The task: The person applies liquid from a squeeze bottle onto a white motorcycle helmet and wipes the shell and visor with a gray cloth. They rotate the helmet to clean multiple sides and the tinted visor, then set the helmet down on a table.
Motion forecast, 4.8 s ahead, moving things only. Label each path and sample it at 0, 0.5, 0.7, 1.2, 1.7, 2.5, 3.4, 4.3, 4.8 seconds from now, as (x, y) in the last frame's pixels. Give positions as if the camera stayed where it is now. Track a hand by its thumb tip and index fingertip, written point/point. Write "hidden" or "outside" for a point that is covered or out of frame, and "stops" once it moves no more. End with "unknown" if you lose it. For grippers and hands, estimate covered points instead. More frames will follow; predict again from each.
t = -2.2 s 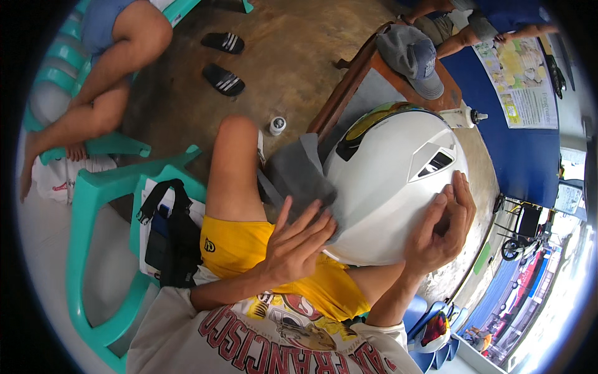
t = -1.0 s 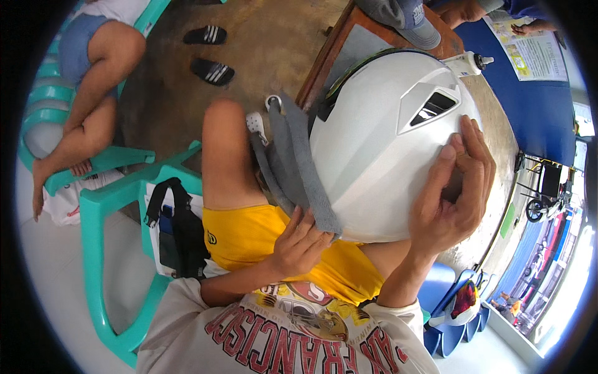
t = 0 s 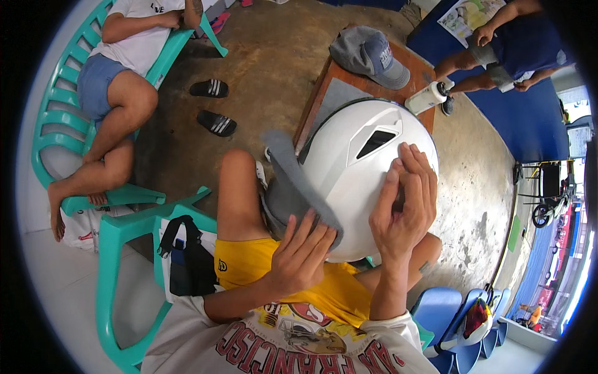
white motorcycle helmet with tinted visor: (364, 178) (372, 177) (380, 177) (373, 178) (385, 182) (375, 188) (372, 187) (384, 167) (378, 173)
gray wiping cloth: (294, 192) (295, 195) (319, 169) (312, 203) (319, 188) (288, 207) (300, 215) (294, 196) (305, 223)
left hand: (323, 252)/(331, 228) (324, 245)/(335, 216) (356, 217)/(370, 186) (347, 241)/(360, 219) (341, 261)/(354, 241) (321, 263)/(330, 243) (337, 263)/(350, 244) (359, 229)/(360, 194) (321, 250)/(310, 220)
right hand: (398, 175)/(396, 166) (398, 183)/(396, 165) (423, 209)/(397, 164) (439, 222)/(396, 164) (438, 219)/(397, 165) (447, 220)/(396, 164) (440, 221)/(396, 165) (401, 184)/(398, 158) (340, 173)/(372, 138)

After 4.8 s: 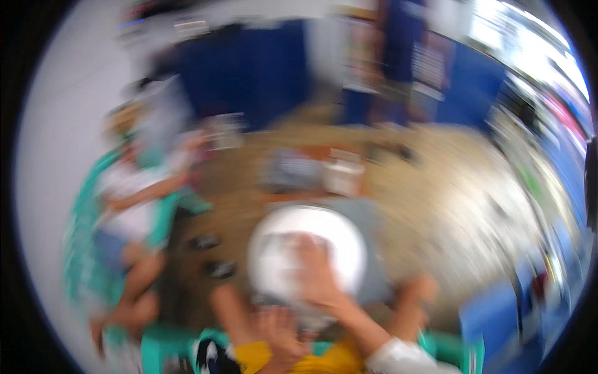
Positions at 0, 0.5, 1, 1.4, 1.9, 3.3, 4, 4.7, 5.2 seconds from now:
white motorcycle helmet with tinted visor: (306, 256) (303, 257) (298, 260) (293, 263) (293, 266) (296, 263) (302, 260) stops
gray wiping cloth: (280, 310) (279, 304) (257, 286) (253, 297) (251, 297) (247, 294) (235, 272) (248, 246) (259, 292)
left hand: (303, 325)/(282, 307) (318, 327)/(287, 308) (316, 306)/(284, 272) (307, 322)/(276, 284) (299, 333)/(271, 292) (301, 333)/(271, 285) (303, 318)/(269, 252) (294, 312)/(267, 255) (313, 341)/(271, 290)
right hand: (279, 269)/(290, 237) (287, 268)/(293, 243) (307, 263)/(304, 246) (303, 265)/(306, 243) (302, 265)/(312, 241) (300, 265)/(312, 241) (301, 261)/(308, 245) (292, 265)/(298, 247) (283, 266)/(292, 247)

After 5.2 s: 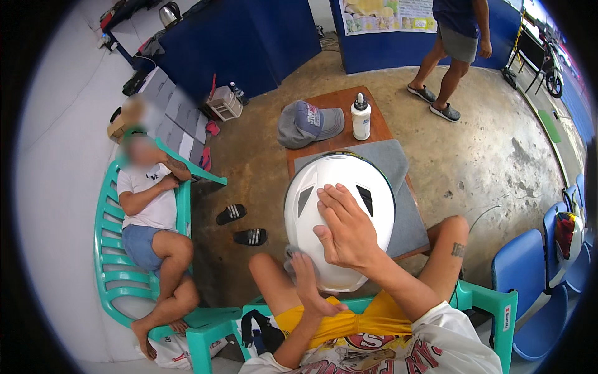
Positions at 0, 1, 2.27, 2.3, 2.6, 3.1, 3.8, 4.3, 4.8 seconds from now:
white motorcycle helmet with tinted visor: (338, 221) (336, 226) (336, 226) (336, 226) (325, 225) (325, 212) stops
gray wiping cloth: (293, 260) (279, 294) (402, 226) (391, 225) (347, 189) (324, 181) (322, 167) (314, 179) (321, 176)
left hand: (354, 305)/(305, 255) (262, 294)/(266, 268) (275, 273)/(273, 270) (279, 271)/(271, 269) (344, 253)/(288, 204) (346, 245)/(292, 199) stops
right hand: (315, 229)/(322, 206) (300, 291)/(289, 250) (420, 202)/(418, 187) (400, 194)/(400, 181) (337, 191)/(334, 179) (327, 196)/(323, 190) (326, 182)/(326, 178) (320, 188)/(321, 188) (327, 197)/(325, 191)

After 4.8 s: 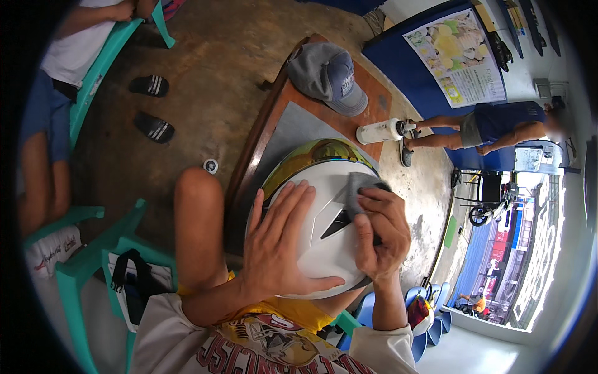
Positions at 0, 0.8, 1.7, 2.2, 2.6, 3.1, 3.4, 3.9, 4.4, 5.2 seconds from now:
gray wiping cloth: (363, 193) (336, 190) (360, 223) (351, 272) (373, 242) (349, 269) (361, 285) (373, 317) (392, 342) (345, 346)
left hand: (337, 275)/(310, 191) (337, 272)/(308, 189) (332, 276)/(308, 188) (328, 298)/(302, 187) (324, 280)/(294, 185) (327, 266)/(290, 179) (354, 306)/(365, 263) (364, 346)/(373, 341) (394, 348)/(402, 330) (347, 356)/(353, 350)
right hand: (352, 220)/(355, 213) (326, 235)/(330, 222) (335, 259)/(338, 248) (296, 300)/(297, 291) (321, 263)/(366, 233) (316, 299)/(324, 289) (365, 303)/(360, 293) (357, 353)/(368, 333) (400, 354)/(403, 342) (358, 357)/(369, 353)

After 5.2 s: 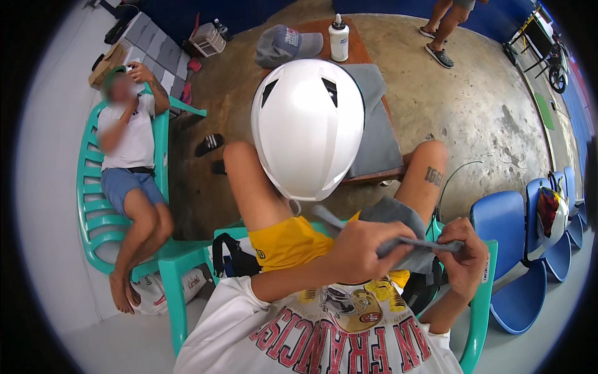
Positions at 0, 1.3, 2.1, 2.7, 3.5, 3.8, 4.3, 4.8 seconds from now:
gray wiping cloth: (400, 236) (370, 236) (392, 231) (380, 234) (374, 221) (380, 225) (359, 189) (281, 191)
left hand: (406, 250)/(412, 238) (352, 237)/(359, 219) (348, 241)/(355, 224) (353, 221)/(353, 212) (367, 213)/(369, 200) (338, 224)/(333, 214) (307, 201)/(309, 193) (250, 173)/(250, 171)
right hand: (435, 256)/(442, 241) (380, 234)/(380, 215) (369, 247)/(380, 224) (374, 230)/(372, 223) (382, 218)/(386, 200) (390, 180)/(391, 157) (350, 66)/(361, 58) (356, 77)/(353, 97)

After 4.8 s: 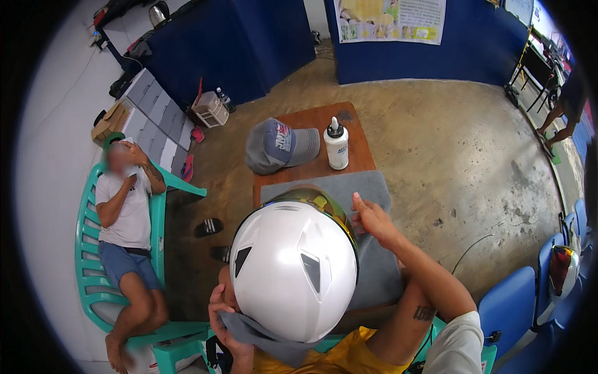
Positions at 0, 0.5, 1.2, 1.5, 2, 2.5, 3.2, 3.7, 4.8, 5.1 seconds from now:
white motorcycle helmet with tinted visor: (294, 266) (296, 259) (301, 264) (301, 256) (308, 267) (316, 272) (319, 276) (316, 280) (293, 251) (297, 249)
gray wiping cloth: (263, 340) (272, 328) (218, 266) (225, 282) (210, 286) (268, 329) (273, 332) (271, 329) (219, 278) (216, 260)
left hand: (231, 327)/(234, 313) (223, 266)/(234, 263) (241, 199)/(258, 193) (246, 193)/(261, 191) (173, 274)/(187, 272) (256, 311)/(255, 308) (258, 313)/(256, 311) (255, 310)/(253, 306) (209, 196)/(223, 190) (215, 194)/(226, 186)
right hand: (355, 194)/(352, 212) (371, 233)/(336, 243) (359, 319)/(339, 311) (348, 310)/(334, 296) (394, 268)/(386, 261) (396, 245)/(383, 252) (403, 249)/(399, 252) (386, 252)/(386, 251) (366, 295)/(383, 276) (360, 294)/(377, 277)

